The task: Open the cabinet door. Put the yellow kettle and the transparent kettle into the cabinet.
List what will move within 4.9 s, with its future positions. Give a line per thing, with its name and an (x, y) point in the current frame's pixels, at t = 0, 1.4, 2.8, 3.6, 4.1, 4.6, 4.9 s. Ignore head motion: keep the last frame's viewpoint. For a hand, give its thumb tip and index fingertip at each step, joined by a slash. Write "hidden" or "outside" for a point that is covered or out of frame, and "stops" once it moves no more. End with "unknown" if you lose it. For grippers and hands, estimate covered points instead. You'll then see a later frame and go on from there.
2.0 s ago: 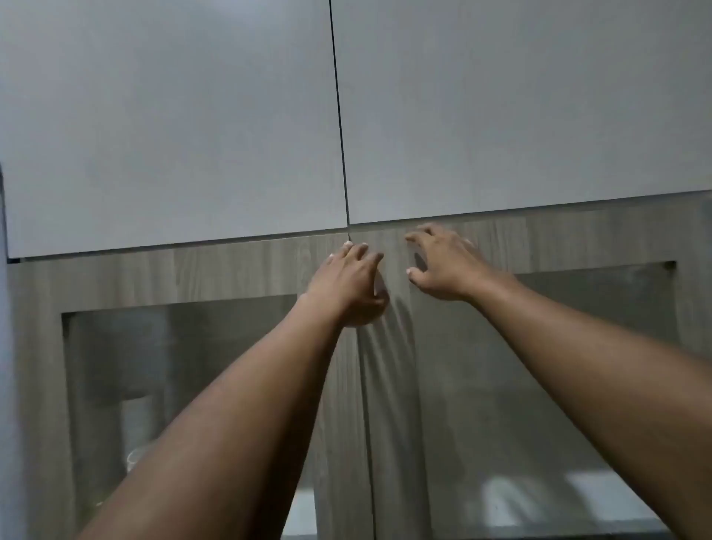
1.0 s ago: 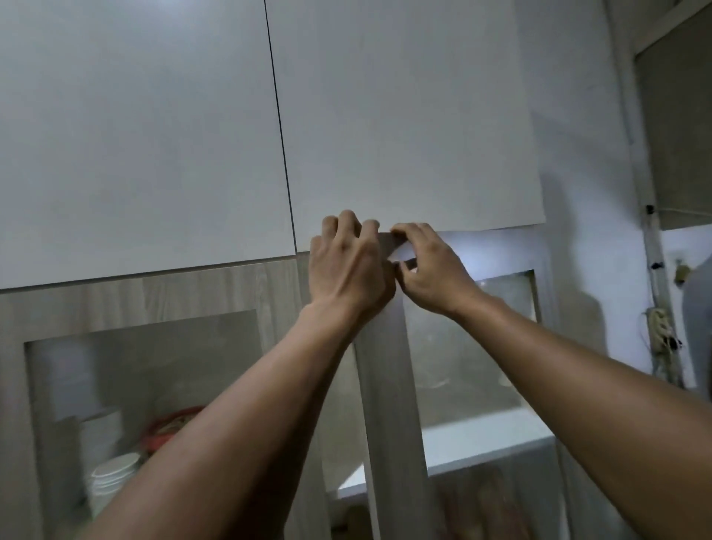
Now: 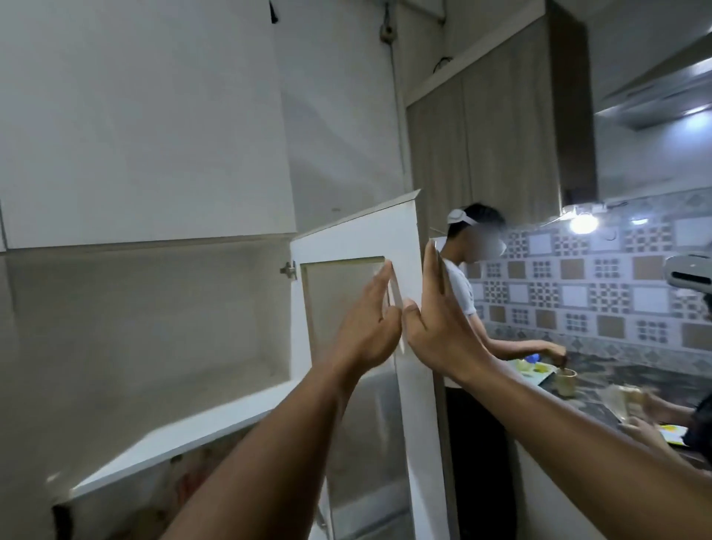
wood-framed glass cabinet door: (362, 412) (397, 390) stops
yellow kettle: hidden hidden hidden hidden outside (37, 443) (147, 375)
transparent kettle with green lid: hidden hidden outside outside outside (145, 388) (206, 342)
left hand: (400, 297)/(390, 256) (277, 414)/(271, 365) unknown
right hand: (406, 300)/(432, 239) (318, 393)/(318, 350) outside outside outside (143, 357)/(150, 366) (211, 327)/(213, 329)

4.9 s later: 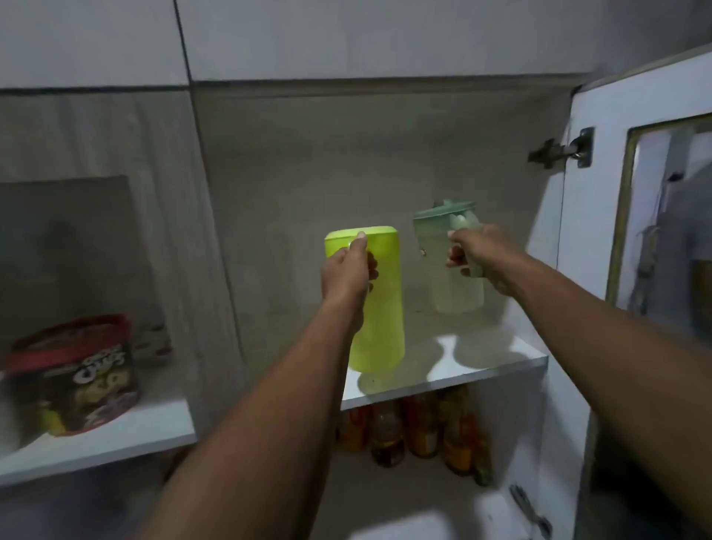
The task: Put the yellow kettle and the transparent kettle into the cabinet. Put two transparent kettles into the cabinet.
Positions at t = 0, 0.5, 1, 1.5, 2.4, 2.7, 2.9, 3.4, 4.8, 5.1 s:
yellow kettle: (369, 298) (409, 271) (402, 267) stops
transparent kettle with green lid: (449, 258) (447, 270) (434, 265) stops
transparent kettle with green lid: hidden hidden hidden hidden hidden hidden outside outside (380, 285) (371, 279)
left hand: (366, 235)/(374, 257) (407, 243)/(413, 259) (409, 231)/(396, 255) (383, 255)/(367, 261) unknown
right hand: (448, 234)/(448, 238) (440, 267)/(444, 272) (430, 263)/(447, 266) (408, 254)/(409, 257) outside unknown

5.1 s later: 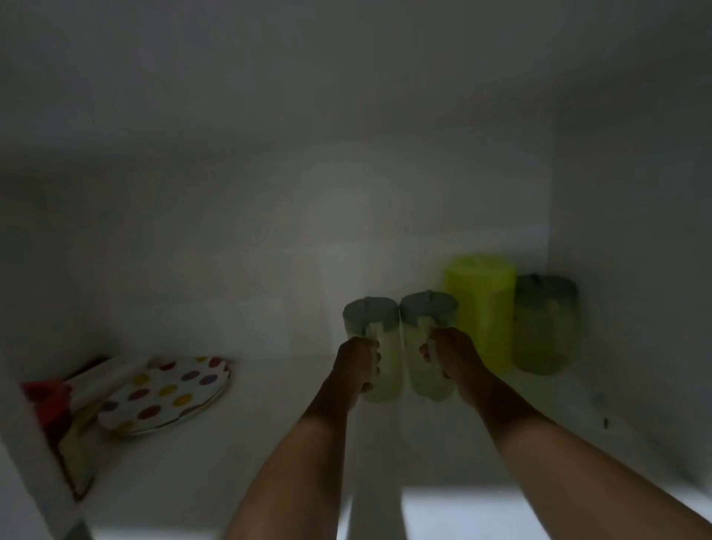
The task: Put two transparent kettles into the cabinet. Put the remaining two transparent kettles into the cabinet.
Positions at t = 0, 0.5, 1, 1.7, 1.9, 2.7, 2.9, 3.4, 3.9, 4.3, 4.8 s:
transparent kettle with green lid: hidden hidden hidden hidden hidden hidden hidden hidden hidden outside (590, 373)
transparent kettle with green lid: hidden hidden hidden hidden hidden hidden hidden hidden hidden outside (518, 376)
left hand: (377, 348)/(385, 348) (363, 319)/(356, 336) (350, 363)/(332, 377) unknown
right hand: (434, 334)/(423, 346) (421, 312)/(427, 328) (394, 343)/(405, 324) unknown

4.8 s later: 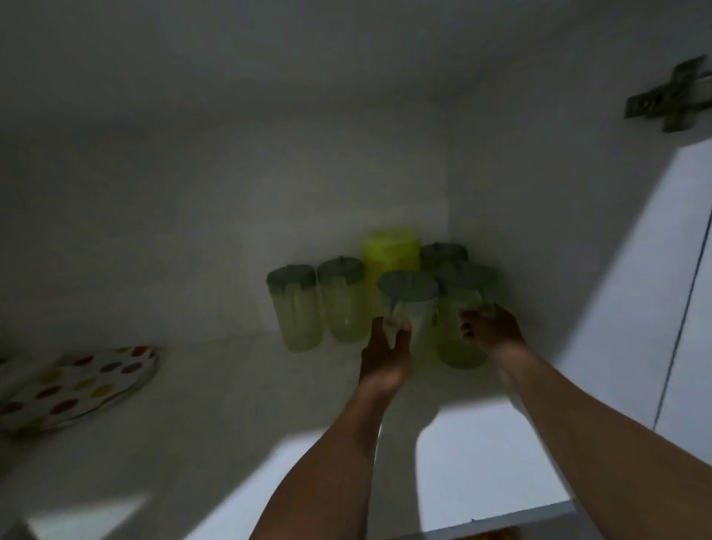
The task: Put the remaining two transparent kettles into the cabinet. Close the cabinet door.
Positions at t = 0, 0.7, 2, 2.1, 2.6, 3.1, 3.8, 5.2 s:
transparent kettle with green lid: (409, 321) (407, 337) (411, 344) stops
left hand: (409, 316)/(378, 312) (431, 342)/(398, 344) unknown

